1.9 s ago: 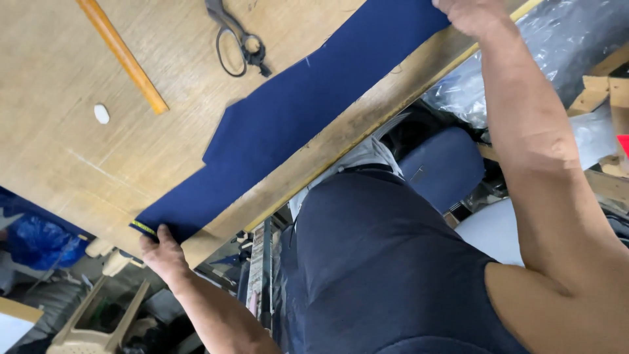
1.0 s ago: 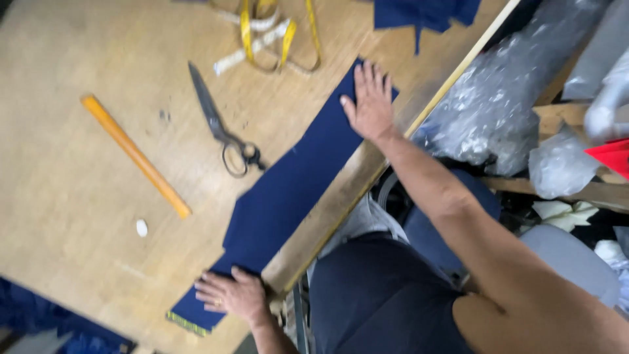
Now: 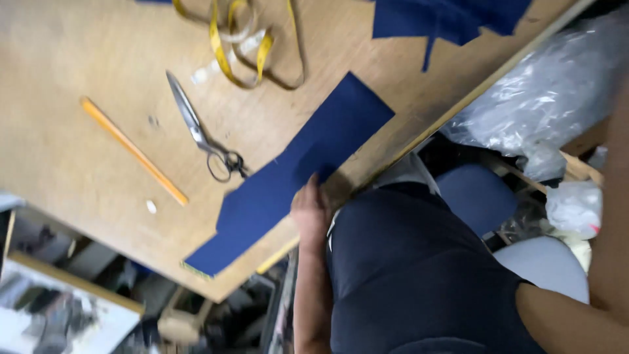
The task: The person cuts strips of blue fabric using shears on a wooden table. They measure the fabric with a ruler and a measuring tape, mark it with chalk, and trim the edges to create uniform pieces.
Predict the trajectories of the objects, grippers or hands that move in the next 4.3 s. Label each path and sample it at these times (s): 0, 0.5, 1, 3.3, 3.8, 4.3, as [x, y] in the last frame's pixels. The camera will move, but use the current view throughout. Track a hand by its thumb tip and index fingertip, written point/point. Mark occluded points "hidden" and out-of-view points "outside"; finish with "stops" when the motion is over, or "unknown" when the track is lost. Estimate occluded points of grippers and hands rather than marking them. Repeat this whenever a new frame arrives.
long yellow ruler: hidden outside outside outside outside [210, 65]
left hand: [320, 193]/[314, 176] [330, 177]/[327, 163] [320, 173]/[319, 162] [304, 128]/[302, 125] [296, 131]/[298, 130] [271, 202]/[270, 202]
right hand: [489, 52]/[481, 59] outside outside unknown

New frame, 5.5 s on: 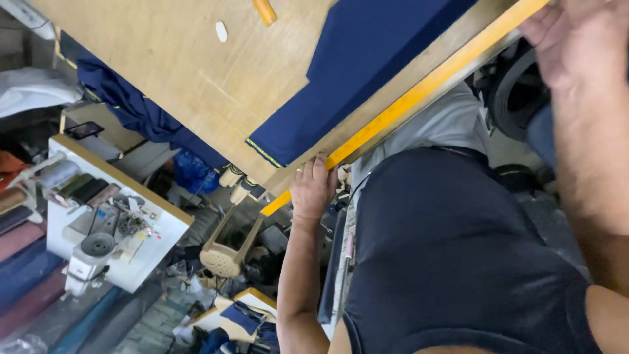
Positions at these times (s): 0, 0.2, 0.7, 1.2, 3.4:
long yellow ruler: [413, 96] [406, 114] [355, 56] [360, 65] [354, 52]
left hand: [336, 166]/[324, 156] [305, 189]/[297, 179] [265, 181]/[255, 170] [267, 159]/[258, 145] [254, 168]/[242, 156]

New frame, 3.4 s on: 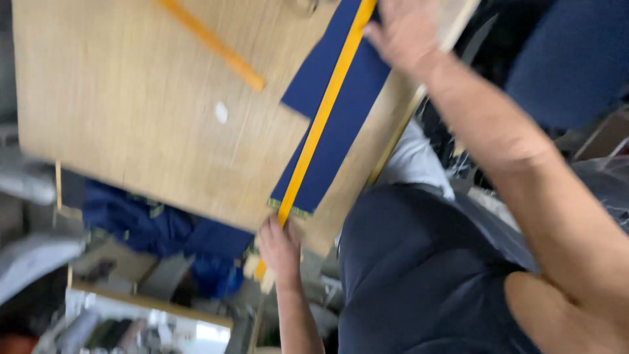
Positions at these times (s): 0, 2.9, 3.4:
long yellow ruler: [332, 93] [344, 83] [344, 83]
white tailor's chalk: [221, 112] [222, 121] [220, 129]
left hand: [290, 220]/[275, 213] [236, 110]/[217, 107] [231, 105]/[217, 110]
right hand: [362, 29]/outside outside outside

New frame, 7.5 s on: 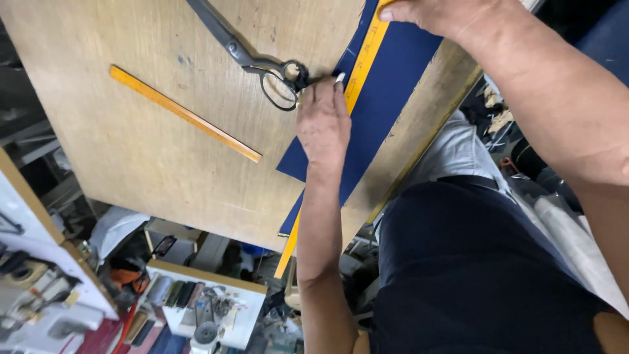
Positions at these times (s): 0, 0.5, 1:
white tailor's chalk: [340, 79] [356, 64] outside
left hand: [336, 88]/[332, 85] [347, 74]/[348, 72] outside

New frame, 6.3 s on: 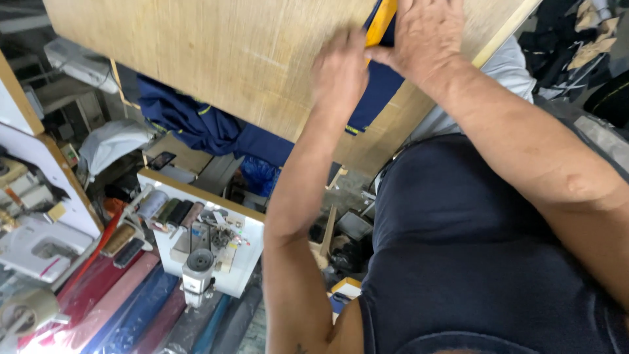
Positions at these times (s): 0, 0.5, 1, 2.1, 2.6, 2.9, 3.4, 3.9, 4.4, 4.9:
long blue fabric piece: [388, 59] [388, 59] [388, 59] outside outside outside outside outside outside outside
long yellow ruler: [380, 25] [380, 25] [375, 52] [244, 68] stops
left hand: [352, 64]/[354, 44] [296, 119]/[293, 113] [326, 148]/[321, 147] [340, 88]/[319, 74] [330, 82]/[338, 83] [332, 81]/[340, 83] [334, 78]/[336, 76] [332, 79]/[331, 72] [328, 80]/[323, 72] [383, 91]/[352, 72]

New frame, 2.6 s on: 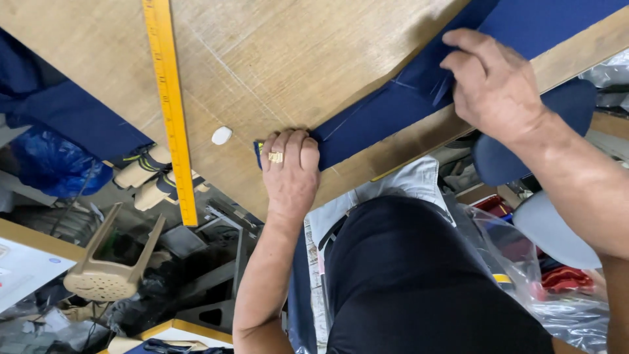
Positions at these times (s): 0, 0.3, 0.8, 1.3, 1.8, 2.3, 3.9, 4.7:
long blue fabric piece: [462, 64] [473, 56] [477, 55] [474, 54] [469, 53] [474, 30] outside [516, 26]
left hand: [303, 139]/[311, 143] [303, 137]/[313, 144] [308, 135]/[313, 136] [306, 136]/[307, 127] [302, 136]/[300, 124] [343, 165]/[318, 130] [440, 141]/[433, 113] [403, 98]/[392, 79]
right hand: [471, 63]/[450, 59] [466, 67]/[447, 66] [467, 58]/[448, 58] [469, 48]/[443, 42] [453, 51]/[447, 19] [401, 97]/[438, 40] outside [457, 42]/[451, 55]

